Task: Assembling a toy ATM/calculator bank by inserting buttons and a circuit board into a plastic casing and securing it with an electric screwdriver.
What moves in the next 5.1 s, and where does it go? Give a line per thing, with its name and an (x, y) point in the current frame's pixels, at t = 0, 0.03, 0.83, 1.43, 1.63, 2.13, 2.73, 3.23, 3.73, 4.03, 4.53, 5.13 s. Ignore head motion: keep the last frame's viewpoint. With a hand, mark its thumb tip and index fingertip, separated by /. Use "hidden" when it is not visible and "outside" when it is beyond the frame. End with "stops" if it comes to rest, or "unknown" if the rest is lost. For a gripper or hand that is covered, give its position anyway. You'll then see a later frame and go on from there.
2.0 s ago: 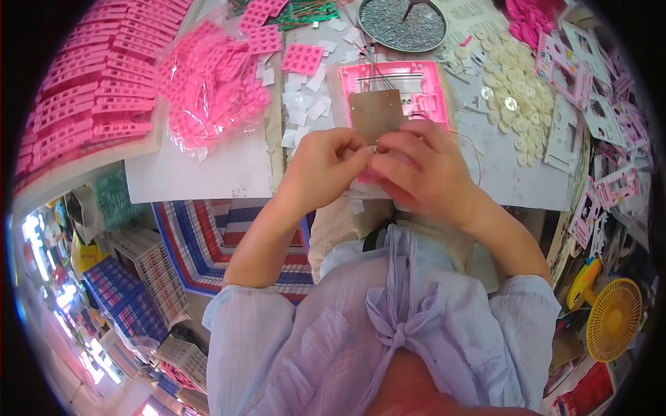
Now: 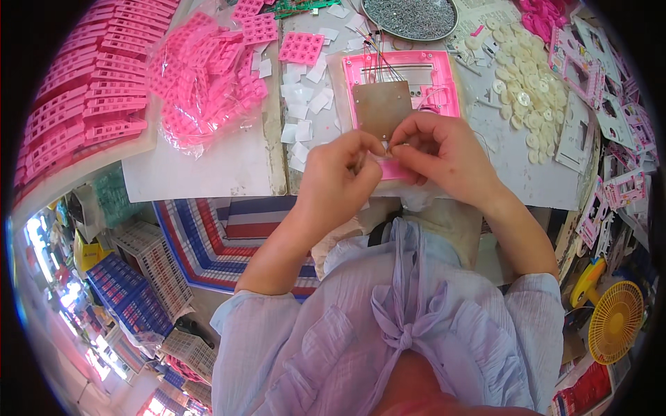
left hand: (377, 164)/(373, 156) (375, 163)/(373, 155) (382, 160)/(382, 155) (380, 147)/(386, 147) (379, 148)/(382, 146) (372, 151)/(376, 144) (325, 136)/(312, 120) (336, 138)/(332, 146) (381, 152)/(382, 142) (405, 161)/(410, 152) (404, 184)/(408, 175) (403, 188)/(438, 172)
right hand: (397, 152)/(397, 150) (397, 152)/(397, 149) (403, 165)/(401, 147) (397, 168)/(397, 158) (396, 171)/(397, 158) (401, 169)/(393, 157) (414, 175)/(392, 146) (412, 173)/(385, 145) (425, 172)/(410, 149) (434, 167)/(432, 150) (455, 178)/(457, 167) (454, 180)/(453, 166)

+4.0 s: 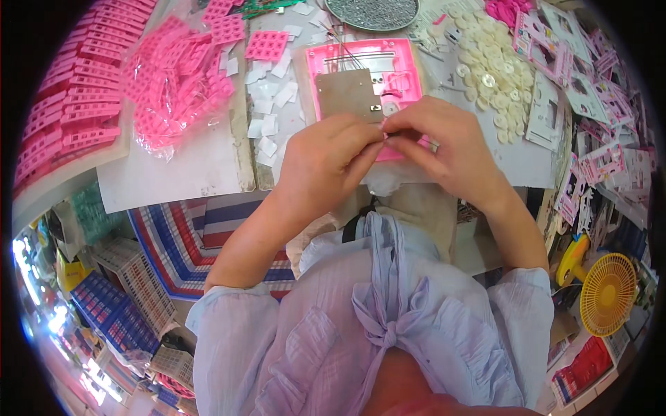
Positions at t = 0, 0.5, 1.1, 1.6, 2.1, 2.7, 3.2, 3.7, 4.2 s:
left hand: (371, 144)/(375, 133) (371, 169)/(375, 159) (371, 173)/(406, 154) (371, 166)/(399, 145) (353, 60)/(336, 52) (356, 60)/(351, 50) (355, 66)/(351, 62) (373, 81)/(371, 76) (370, 65)/(359, 63)
right hand: (400, 147)/(397, 130) (423, 159)/(424, 148) (423, 163)/(421, 148) (376, 69)/(383, 59) (370, 59)/(379, 57) (374, 45)/(363, 32) (391, 107)/(391, 97) (398, 98)/(398, 89) (387, 73)/(391, 64)

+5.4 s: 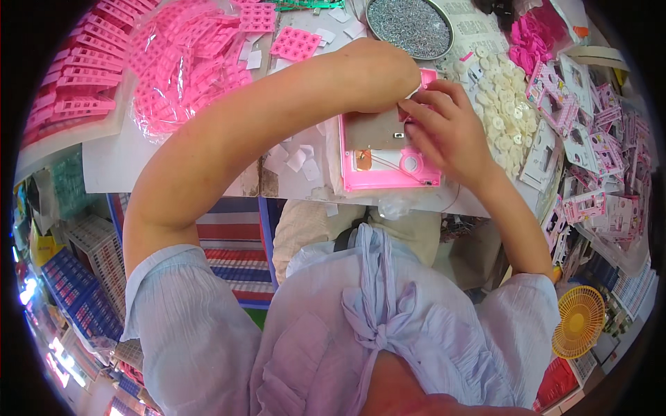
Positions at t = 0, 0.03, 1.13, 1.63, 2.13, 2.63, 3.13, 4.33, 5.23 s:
black plastic mechanism: hidden hidden hidden hidden hidden hidden (513, 49) (386, 118) (382, 127)
left hand: (384, 92)/(381, 87) (384, 93)/(383, 88) (388, 87)/(384, 76) (383, 93)/(378, 84) (372, 94)/(369, 88) (363, 99)/(367, 95) (344, 103)/(345, 98) (365, 103)/(364, 95) (373, 105)/(372, 98)
right hand: (417, 123)/(408, 103) (413, 123)/(405, 102) (399, 84)/(396, 73) (405, 93)/(400, 78) (400, 105)/(390, 85) (449, 8)/outside (505, 37)/(525, 28) (406, 136)/(395, 92) (397, 144)/(392, 108)

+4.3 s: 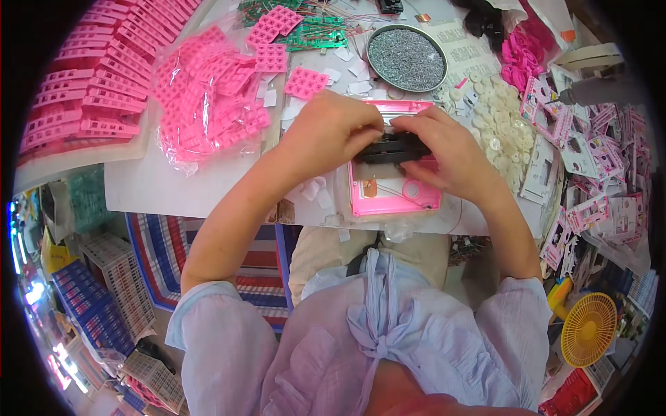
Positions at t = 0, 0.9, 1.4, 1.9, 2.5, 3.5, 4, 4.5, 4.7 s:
black plastic mechanism: (391, 149) (389, 157) (394, 154) (394, 154) (401, 152) (391, 155) (396, 150) (392, 141) (388, 130)
gray electric screwdriver: (604, 92) (604, 92) (604, 92) (566, 59) (561, 169) (521, 155) (538, 83) (574, 99) (574, 99)
left hand: (372, 136)/(371, 128) (380, 137)/(379, 130) (381, 78)/(379, 74) (407, 59)/(395, 59) (390, 162)/(395, 155) (382, 173)/(384, 140) (380, 171)/(383, 139) (374, 158)/(368, 127) (370, 132)/(355, 109)
right hand: (410, 164)/(398, 124) (403, 172)/(396, 140) (424, 157)/(429, 110) (559, 52)/(550, 29) (551, 187)/(525, 126) (402, 150)/(415, 127) (476, 127)/(448, 48) (423, 165)/(424, 107) (411, 149)/(403, 109)

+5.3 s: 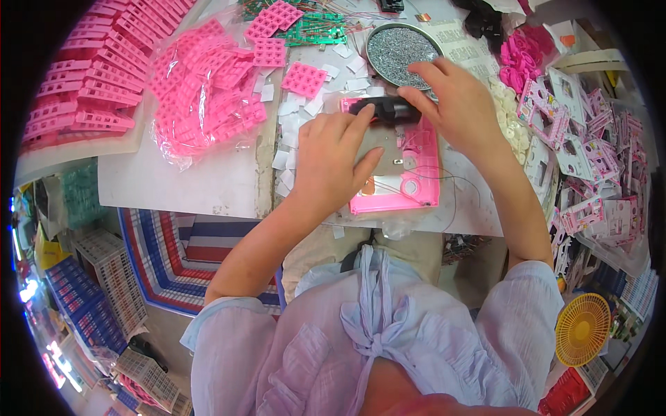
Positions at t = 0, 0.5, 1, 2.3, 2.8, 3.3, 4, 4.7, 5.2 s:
pink toy casing with brown circuit board: (391, 156) (391, 156) (391, 156) (391, 156) (391, 156) (391, 156) (391, 156) (204, 274) (199, 243)
black plastic mechanism: (385, 110) (388, 109) (386, 107) (420, 119) (420, 119) (420, 119) (420, 119) (196, 270) hidden
gray electric screwdriver: (573, 103) (573, 103) (573, 103) (522, 30) (582, 106) (582, 142) (509, 66) hidden hidden
left hand: (376, 154)/(369, 108) (369, 152)/(355, 99) (365, 151)/(359, 101) (405, 56)/(394, 52) (419, 107)/(417, 103) (412, 144)/(414, 133) (399, 129)/(404, 110) (203, 280)/(193, 257) (384, 218)/(395, 178)
right hand: (405, 97)/(408, 80) (408, 125)/(401, 103) (410, 123)/(402, 106) outside (537, 97)/(522, 37) (510, 138)/(509, 90) (416, 81)/(425, 69) (527, 70)/(529, 67) (404, 161)/(409, 153)

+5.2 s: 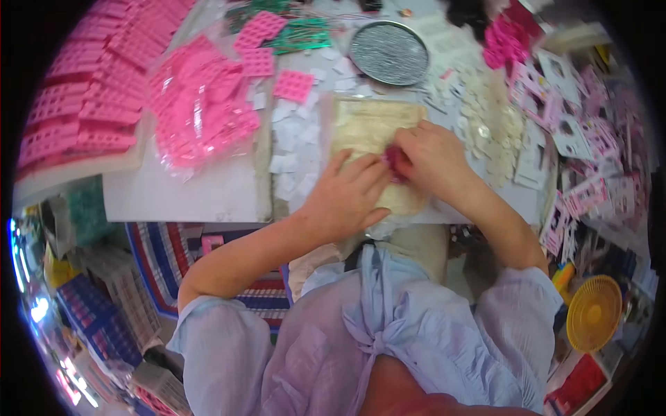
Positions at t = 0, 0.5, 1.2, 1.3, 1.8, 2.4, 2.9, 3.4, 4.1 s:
small white plastic gear: hidden (455, 145) (488, 175) (492, 180) (470, 168) (467, 176) (470, 187) (479, 191) hidden
stack of empty pink casings: hidden hidden hidden hidden hidden hidden hidden (135, 105) (173, 90)
left hand: (385, 215)/(392, 174) (122, 66)/(109, 64) (160, 52)/(155, 46) (125, 31)/(115, 26) unknown
right hand: (401, 157)/(405, 148) (461, 153)/(458, 139) (460, 168)/(460, 163) (475, 171)/(475, 167) (452, 162)/(453, 158) (447, 171)/(450, 168) (452, 180)/(455, 177) (459, 183)/(461, 180) (402, 169)/(392, 159)

